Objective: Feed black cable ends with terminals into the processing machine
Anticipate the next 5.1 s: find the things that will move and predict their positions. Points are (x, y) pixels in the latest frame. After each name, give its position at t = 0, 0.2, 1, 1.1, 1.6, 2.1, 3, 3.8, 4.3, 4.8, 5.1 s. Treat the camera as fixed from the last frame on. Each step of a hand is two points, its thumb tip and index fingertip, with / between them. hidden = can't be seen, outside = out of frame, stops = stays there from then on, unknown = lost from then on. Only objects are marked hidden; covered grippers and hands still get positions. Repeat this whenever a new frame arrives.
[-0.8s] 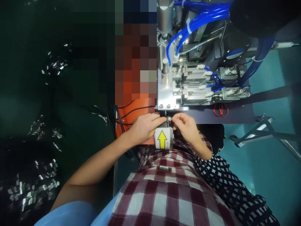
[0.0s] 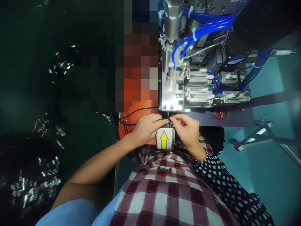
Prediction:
black cable with colored wire ends: (130, 124) (131, 124) (130, 125) (130, 125) (130, 124) (131, 124) (131, 123) (133, 127) (136, 127) (140, 122) (139, 119)
left hand: (162, 124)/(168, 121) (162, 125)/(168, 121) (161, 124)/(166, 121) (161, 123)/(166, 121) (162, 123)/(165, 121) (161, 121)/(164, 121) (160, 121)/(164, 121) (160, 127)/(168, 121) (164, 126)/(169, 120) (148, 135)/(147, 121) (147, 131)/(146, 117)
right hand: (172, 118)/(171, 119) (173, 117)/(173, 120) (175, 118)/(175, 121) (175, 118)/(175, 121) (174, 123)/(175, 124) (177, 122)/(176, 125) (174, 120)/(174, 122) stops

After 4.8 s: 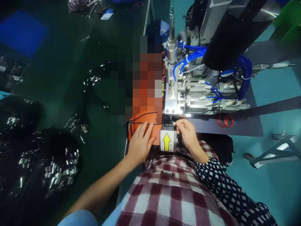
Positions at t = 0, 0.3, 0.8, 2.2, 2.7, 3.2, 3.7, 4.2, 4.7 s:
black cable with colored wire ends: (146, 123) (145, 121) (145, 120) (144, 114) stops
black cable with colored wire ends: hidden hidden hidden (144, 131) (148, 144) (140, 141) (140, 139) stops
left hand: (153, 136)/(152, 124) (152, 132)/(152, 121) (152, 133)/(152, 121) (137, 131)/(143, 129) (157, 147)/(162, 143) (176, 142)/(178, 140) (179, 133)/(177, 137) (178, 134)/(174, 135) (179, 135)/(174, 136)
right hand: (176, 121)/(177, 125) (176, 120)/(177, 125) (186, 126)/(187, 131) (183, 140)/(183, 134) (176, 141)/(175, 139) (179, 141)/(178, 139) (187, 131)/(185, 131) (180, 136)/(180, 133) (180, 133)/(181, 134)

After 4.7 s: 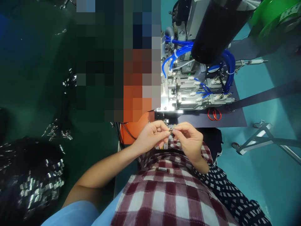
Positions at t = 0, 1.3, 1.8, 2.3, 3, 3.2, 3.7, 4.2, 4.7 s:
left hand: (172, 131)/(167, 134) (169, 133)/(168, 136) (166, 132)/(165, 135) (169, 131)/(169, 133) (172, 132)/(168, 134) (172, 130)/(167, 134) (174, 136)/(172, 130) (174, 132)/(171, 130) (172, 131)/(170, 132)
right hand: (173, 130)/(174, 131) (177, 130)/(177, 137) (170, 132)/(173, 138) (183, 125)/(179, 122) (174, 131)/(174, 129) (174, 131)/(173, 130) (171, 133)/(171, 135) (170, 133)/(170, 137) (170, 135)/(171, 138)

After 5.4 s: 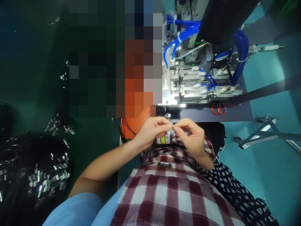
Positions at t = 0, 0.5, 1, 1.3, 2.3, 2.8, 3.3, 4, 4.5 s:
left hand: (175, 126)/(172, 128) (175, 126)/(171, 128) (175, 126)/(171, 127) (175, 126)/(171, 128) (174, 125)/(170, 127) (174, 125)/(170, 127) (175, 125)/(171, 128) (165, 122)/(166, 121) (161, 118)/(164, 119)
right hand: (174, 127)/(175, 128) (174, 127)/(175, 129) (174, 128)/(175, 130) (174, 128)/(174, 130) (174, 127)/(174, 129) (173, 128)/(174, 130) (175, 127)/(174, 127) (173, 119)/(175, 123) (171, 114)/(173, 118)

